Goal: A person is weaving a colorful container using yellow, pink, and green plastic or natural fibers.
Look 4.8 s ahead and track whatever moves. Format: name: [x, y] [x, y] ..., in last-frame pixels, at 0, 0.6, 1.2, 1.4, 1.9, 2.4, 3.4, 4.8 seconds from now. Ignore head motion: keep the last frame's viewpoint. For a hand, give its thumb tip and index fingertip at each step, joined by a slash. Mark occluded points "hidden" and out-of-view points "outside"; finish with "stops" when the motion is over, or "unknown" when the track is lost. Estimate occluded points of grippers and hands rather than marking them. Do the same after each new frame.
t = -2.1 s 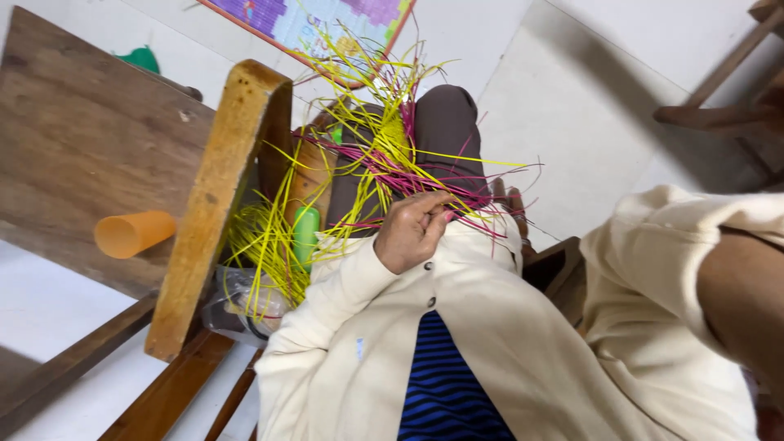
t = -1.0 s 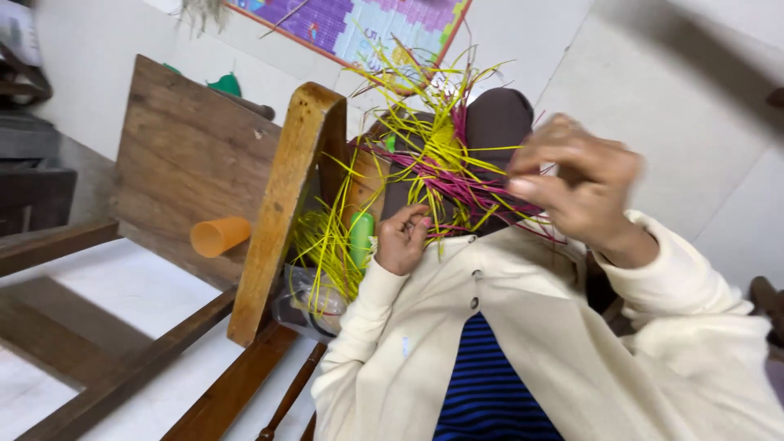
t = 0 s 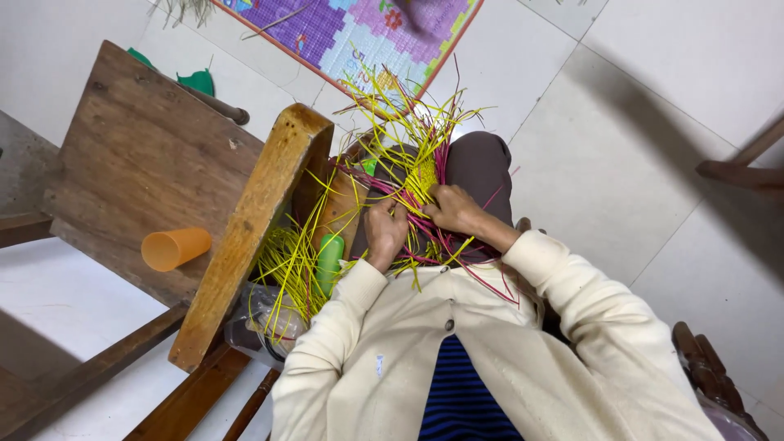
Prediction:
yellow and pink half-woven basket: [420, 190] [424, 200] [410, 202] [411, 194] [407, 198] [410, 200] [404, 195] [402, 198]
left hand: [400, 207]/[405, 208] [395, 207]/[401, 212] [396, 204]/[401, 198] [399, 204]/[400, 200] [400, 201]/[400, 197] [396, 205]/[402, 204] [392, 207]/[389, 213] [391, 220]/[399, 216]
right hand: [426, 210]/[432, 204] [435, 228]/[433, 234] [405, 127]/[376, 157] [422, 85]/[379, 102] [408, 194]/[407, 193] [405, 203]/[401, 199] [428, 238]/[423, 240] [403, 208]/[410, 208]

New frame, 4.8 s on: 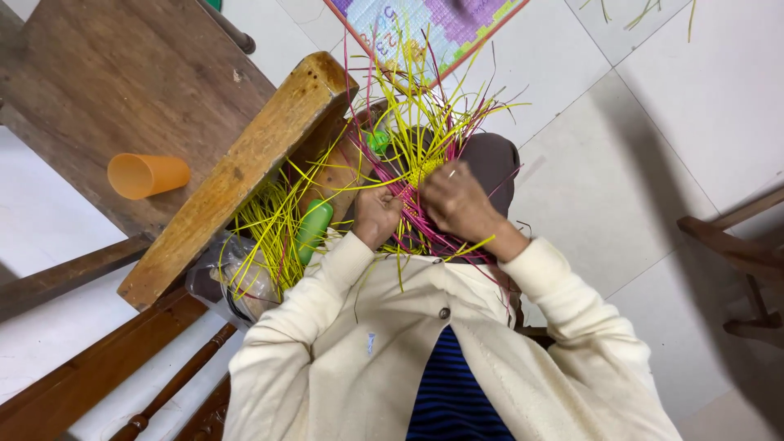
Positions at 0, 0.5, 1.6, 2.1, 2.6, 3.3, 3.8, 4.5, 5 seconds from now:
yellow and pink half-woven basket: [420, 181] [422, 189] [422, 194] [419, 187] [423, 178] [421, 199] [417, 193] [427, 190] [425, 188]
left hand: [397, 200]/[406, 197] [400, 186]/[401, 196] [406, 190]/[401, 202] [407, 192]/[404, 200] [401, 189]/[407, 191] [411, 196]/[409, 201] [405, 187]/[400, 203] [410, 185]/[408, 197] [406, 175]/[407, 191]
right hand: [422, 193]/[428, 195] [436, 282]/[435, 266] [404, 162]/[400, 168] [411, 188]/[406, 183] [417, 210]/[417, 209] [416, 174]/[416, 180] [413, 183]/[408, 181] [416, 219]/[418, 200] [429, 231]/[430, 226]

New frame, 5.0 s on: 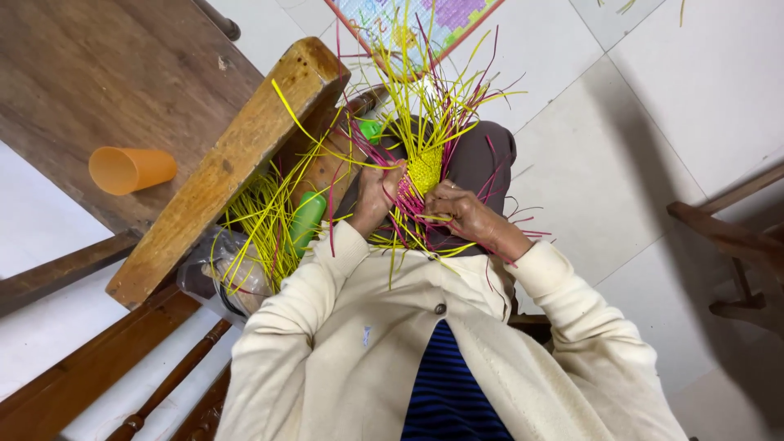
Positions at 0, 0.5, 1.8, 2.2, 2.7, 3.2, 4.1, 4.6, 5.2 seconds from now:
yellow and pink half-woven basket: [421, 178] [422, 175] [474, 167] [479, 167] [426, 168] [420, 167] [412, 161] [405, 167] [402, 171]
left hand: [402, 164]/[403, 181] [407, 170]/[408, 181] [481, 241]/[481, 187] [481, 255]/[483, 198] [413, 204]/[396, 175] [400, 158]/[399, 162] [490, 44]/[478, 42] outside [445, 431]/[461, 427]
right hand: [426, 221]/[426, 216] [447, 230]/[422, 220] [479, 194]/[477, 181] [483, 191]/[480, 178] [408, 211]/[414, 177] [400, 215]/[403, 181] [401, 214]/[398, 181] [394, 213]/[395, 179] [394, 217]/[392, 183]

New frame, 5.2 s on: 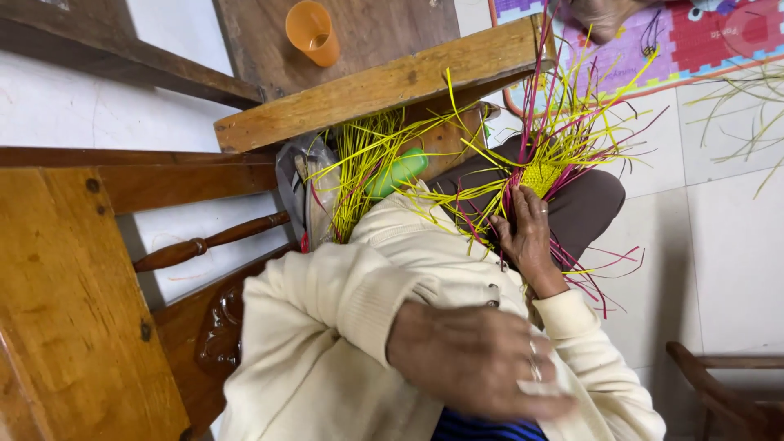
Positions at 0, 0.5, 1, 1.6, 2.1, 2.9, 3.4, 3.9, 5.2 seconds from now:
single pink fiber strand: hidden hidden hidden [388, 196] [400, 195] [596, 97] [585, 174] [550, 179] [505, 196]
left hand: [541, 394]/[577, 392] [370, 169]/[378, 171] [372, 173]/[375, 175] [385, 196]/[387, 193] [403, 208]/[401, 205] [372, 198]/[372, 200] [453, 176]/[458, 180] [546, 175]/[557, 182] [481, 199]/[490, 204]
right hand: [495, 218]/[515, 189] [487, 221]/[509, 194] [487, 220]/[509, 192] [496, 215]/[514, 194] [411, 194]/[403, 187] [711, 46]/outside [592, 121]/[591, 118] [573, 158]/[569, 158] [520, 196]/[515, 191]

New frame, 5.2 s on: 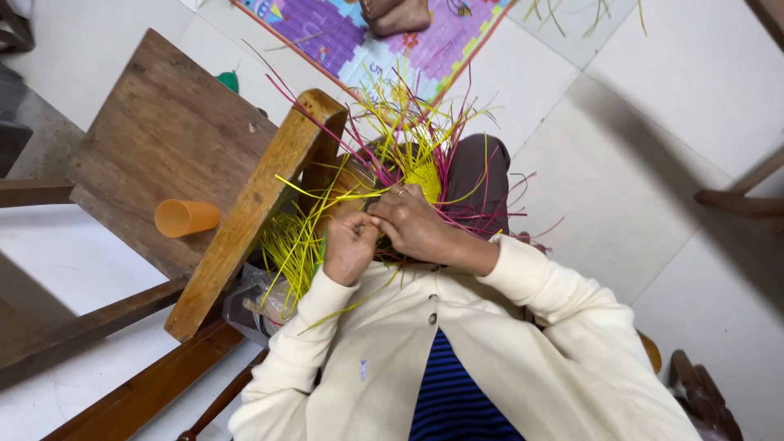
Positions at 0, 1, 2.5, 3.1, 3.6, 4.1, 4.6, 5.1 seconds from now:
single pink fiber strand: [377, 220] [414, 178] [392, 190] [402, 172] [415, 146] [413, 172] [429, 190] [406, 218]
left hand: [371, 232]/[382, 229] [354, 247]/[365, 244] [317, 259]/[327, 254] [335, 266]/[347, 254] [344, 240]/[352, 237] [330, 260]/[334, 249] [426, 204]/[423, 193] [392, 223]/[402, 221]
right hand: [375, 218]/[372, 217] [447, 142]/[450, 142] [453, 142]/[452, 140] [473, 90]/[464, 91] [501, 39]/[491, 41] [480, 92]/[474, 99] [426, 156]/[421, 166] [416, 211]/[414, 215]

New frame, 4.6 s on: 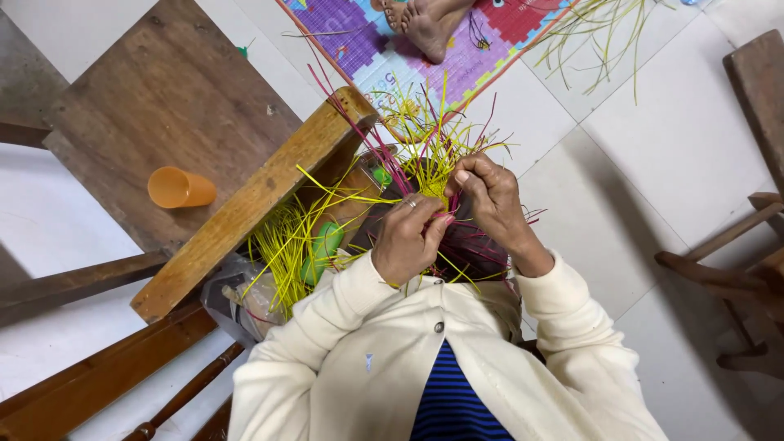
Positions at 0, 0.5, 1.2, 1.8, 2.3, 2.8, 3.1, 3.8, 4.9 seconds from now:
single pink fiber strand: [454, 206] [427, 229] [413, 227] [404, 225] [322, 242] [362, 231] [399, 233] [391, 200] [468, 144]
left hand: [450, 219]/[448, 208] [412, 233]/[421, 232] [404, 238]/[404, 238] [393, 216]/[398, 210] [303, 200]/[308, 195] [345, 223]/[356, 223] [388, 223]/[396, 228] [322, 209]/[334, 213] [355, 207]/[335, 188]
right hand: [457, 172]/[450, 181] [440, 225]/[437, 228] [424, 230]/[429, 235] [416, 227]/[407, 234] [341, 275]/[340, 277] [370, 257]/[368, 237] [408, 234]/[394, 231] [458, 177]/[450, 178] [484, 143]/[465, 157]

